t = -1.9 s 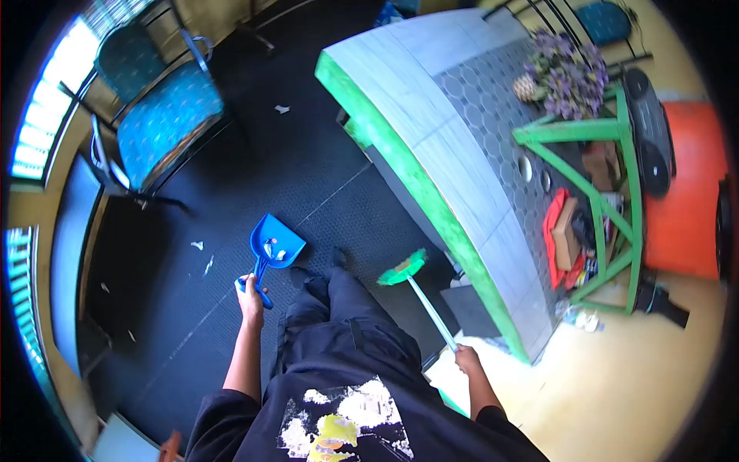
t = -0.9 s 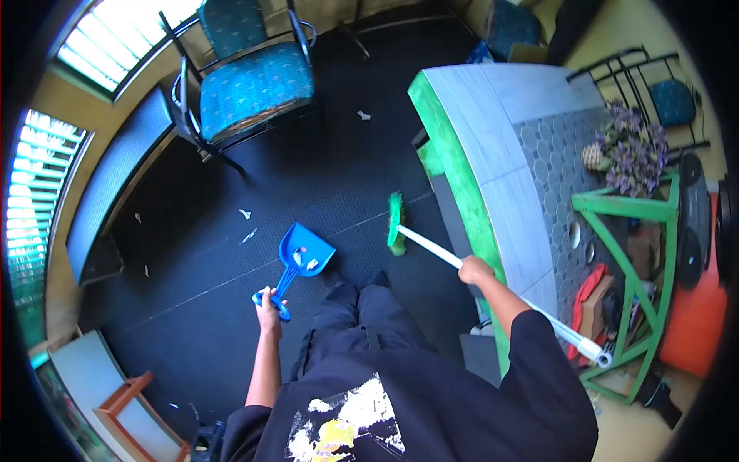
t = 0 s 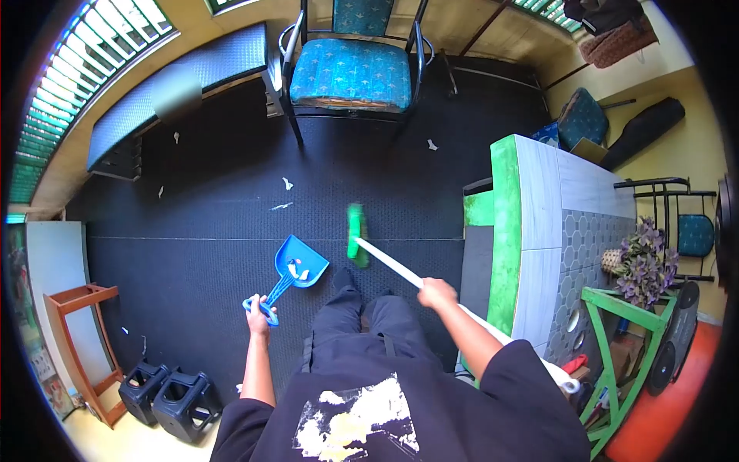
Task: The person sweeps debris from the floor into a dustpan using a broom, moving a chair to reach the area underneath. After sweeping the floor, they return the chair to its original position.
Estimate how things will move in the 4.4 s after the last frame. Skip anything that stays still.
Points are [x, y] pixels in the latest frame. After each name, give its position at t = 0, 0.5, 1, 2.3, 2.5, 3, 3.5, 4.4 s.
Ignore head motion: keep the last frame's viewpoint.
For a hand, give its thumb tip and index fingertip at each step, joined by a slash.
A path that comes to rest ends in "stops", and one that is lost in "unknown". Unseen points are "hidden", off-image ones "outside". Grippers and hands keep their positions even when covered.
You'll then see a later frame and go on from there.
blue dustpan: [298, 264] [267, 271] [240, 288] [262, 321] [274, 329] [325, 387] [334, 405] [358, 408]
green broom with white handle: [410, 276] [418, 253] [324, 254] [276, 247] [279, 232] [333, 251] [337, 336] [249, 382]
left hand: [255, 295]/[256, 296] [247, 302]/[250, 304] [233, 295]/[240, 300] [271, 327]/[278, 328] [287, 343]/[294, 342] [340, 402]/[344, 397] [336, 413]/[342, 406] [377, 415]/[380, 407]
right hand: [426, 293]/[426, 290] [444, 268]/[442, 262] [349, 256]/[354, 251] [284, 226]/[280, 224] [289, 210]/[284, 208] [349, 239]/[346, 233] [343, 328]/[338, 322] [243, 374]/[240, 369]

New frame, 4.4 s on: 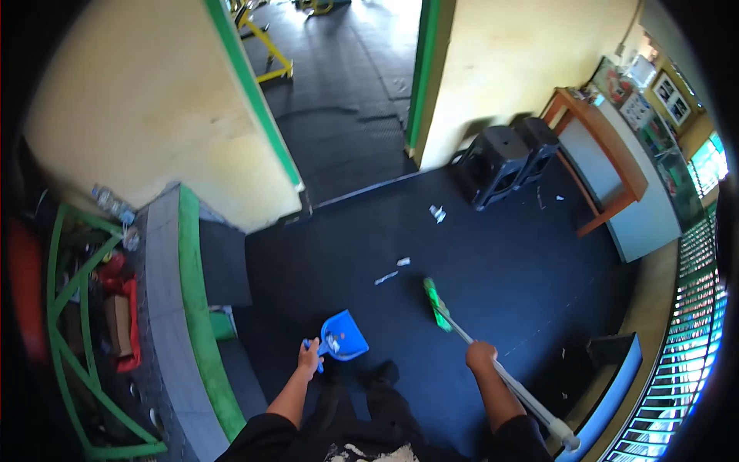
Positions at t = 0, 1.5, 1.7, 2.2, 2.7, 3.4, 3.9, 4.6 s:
blue dustpan: [341, 337] [290, 337] [283, 335] [273, 335] [305, 303] [335, 272] [325, 270] [315, 271]
green broom with white handle: [464, 336] [428, 412] [360, 398] [363, 390] [450, 296] [420, 254] [467, 256] [407, 274]
left hand: [317, 339]/[316, 343] [273, 340]/[274, 345] [275, 338]/[275, 342] [264, 336]/[264, 342] [279, 306]/[280, 311] [309, 281]/[306, 283] [309, 284]/[305, 286] [295, 283]/[296, 287]
right hand: [473, 351]/[475, 349] [432, 431]/[437, 430] [365, 414]/[370, 414] [372, 409]/[379, 406] [461, 309]/[464, 309] [429, 261]/[431, 265] [482, 268]/[483, 266] [424, 279]/[425, 278]

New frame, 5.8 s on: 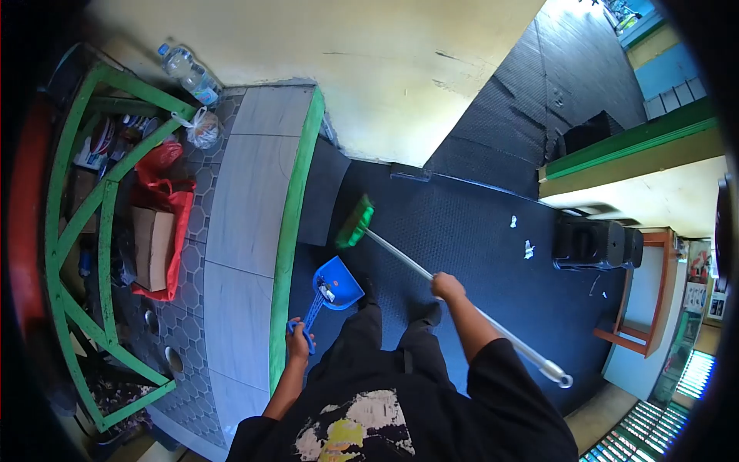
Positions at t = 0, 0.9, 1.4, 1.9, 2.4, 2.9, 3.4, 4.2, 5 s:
blue dustpan: [335, 285] [443, 247] [512, 267] [553, 271] [563, 259] [563, 243] [549, 201] [531, 180] [515, 176]
green broom with white handle: [424, 274] [541, 367] [541, 376] [548, 394] [553, 332] [590, 325] [605, 265] [591, 245] [566, 250]
left hand: [301, 324]/[300, 319] [409, 255]/[406, 253] [493, 258]/[486, 257] [546, 252]/[540, 251] [565, 253]/[557, 252] [560, 230]/[551, 231] [542, 191]/[532, 195] [523, 166]/[513, 174] [511, 170]/[503, 177]
right hand: [435, 284]/[435, 283] [543, 384]/[542, 385] [541, 394]/[541, 390] [544, 411]/[545, 408] [552, 344]/[549, 343] [592, 337]/[589, 337] [607, 277]/[605, 278] [600, 258]/[597, 255] [576, 262]/[572, 262]

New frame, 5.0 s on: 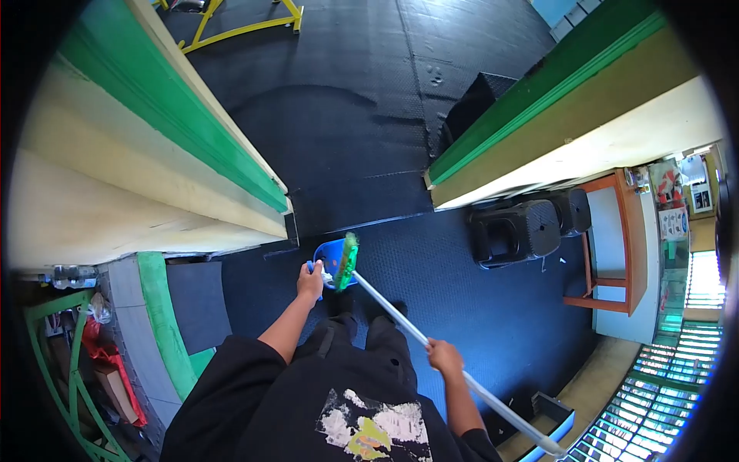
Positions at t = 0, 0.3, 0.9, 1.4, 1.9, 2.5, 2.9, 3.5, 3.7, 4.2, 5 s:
blue dustpan: [330, 262] [318, 263] [295, 262] [296, 270] [353, 273] [396, 311] [370, 317] [370, 324] [378, 338] [414, 436] outside
green broom with white handle: [416, 333] [467, 304] [395, 271] [369, 307] [445, 371] [443, 438] [415, 417] [380, 421] [366, 447] outside outside
left hand: [318, 263]/[317, 269] [289, 273]/[291, 279] [282, 267]/[285, 274] [283, 268]/[285, 274] [314, 275]/[311, 279] [348, 295]/[343, 295] [330, 302]/[325, 303] [335, 304]/[330, 304] [348, 307]/[339, 307] [428, 395]/[416, 391] outside
right hand: [429, 347]/[429, 341] [484, 322]/[484, 321] [403, 282]/[408, 285] [383, 318]/[385, 314] [448, 390]/[452, 383] [441, 450]/[440, 450] [412, 434]/[414, 430] [379, 436]/[383, 429] outside/[365, 457] outside outside

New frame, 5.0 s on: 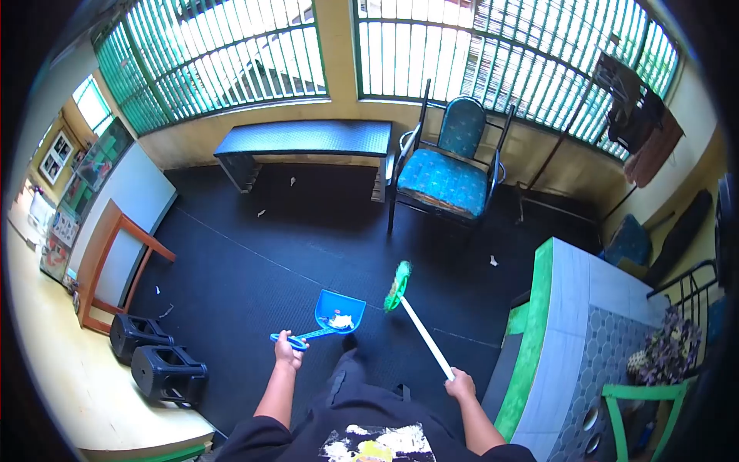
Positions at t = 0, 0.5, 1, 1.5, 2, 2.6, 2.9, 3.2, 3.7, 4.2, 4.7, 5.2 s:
blue dustpan: [338, 314] [321, 241] [310, 182] [297, 153] [290, 149] [294, 145] [294, 144] [296, 144] [296, 144] [296, 144] hidden hidden
green broom with white handle: [436, 352] [393, 247] [370, 158] [353, 118] [346, 106] [359, 96] stops
teal padded chair with black armrests: [446, 178] [446, 178] [446, 178] [446, 178] [446, 178] [446, 178] [446, 178] [446, 178] [446, 178] [454, 180] [469, 194] [470, 202]
left hand: [286, 331]/[291, 334] [293, 254]/[292, 255] [287, 195]/[289, 197] [288, 156]/[285, 160] [284, 147]/[283, 151] [294, 138]/[292, 147] [296, 135]/[290, 147] [291, 123]/[278, 125] [396, 139]/[395, 132] [416, 138]/[409, 149] [417, 132]/[413, 143] [469, 134]/[463, 143]
right hand: [449, 382]/[454, 369] [409, 269]/[411, 259] [383, 163]/[382, 164] [340, 131]/[343, 133] [332, 122]/[336, 123] [318, 131]/[320, 131] [323, 157]/[325, 160] [348, 161]/[352, 164] [473, 177]/[477, 180] [508, 176]/[508, 187] [526, 213]/[520, 221] [484, 239]/[471, 248]

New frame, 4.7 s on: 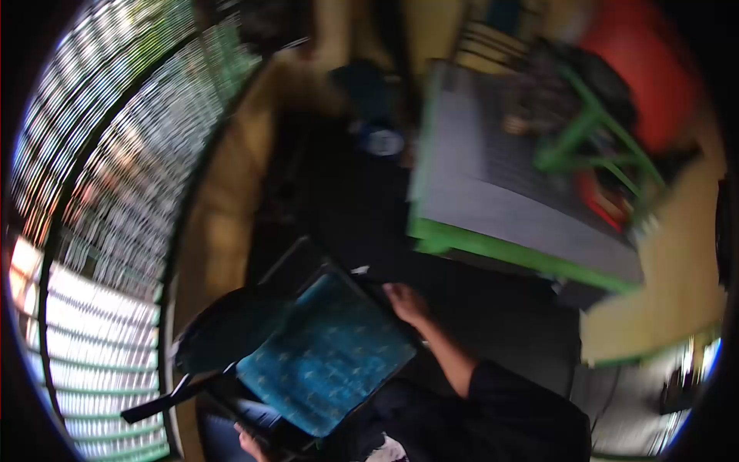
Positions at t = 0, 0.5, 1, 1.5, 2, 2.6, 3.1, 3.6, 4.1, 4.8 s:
teal padded chair with black armrests: [321, 349] [363, 373] [341, 377] [339, 369] [367, 355] [391, 349] [392, 346] [390, 346] [381, 350] [369, 358]
left hand: [236, 424]/[251, 425] [233, 359]/[247, 366] [263, 298]/[263, 309] [271, 302]/[271, 313] [300, 308]/[290, 316] [325, 320]/[313, 329] [328, 320]/[316, 325] [330, 316]/[316, 319] [327, 318]/[315, 314] [260, 356]/[257, 344]
right hand: [387, 286]/[390, 289] [478, 387]/[473, 391] [406, 459]/[392, 460] [402, 439]/[392, 445] [444, 397]/[440, 409] [466, 362]/[466, 374] [468, 363]/[479, 369] [457, 364]/[471, 356] [402, 388]/[426, 383] [371, 417]/[387, 417]

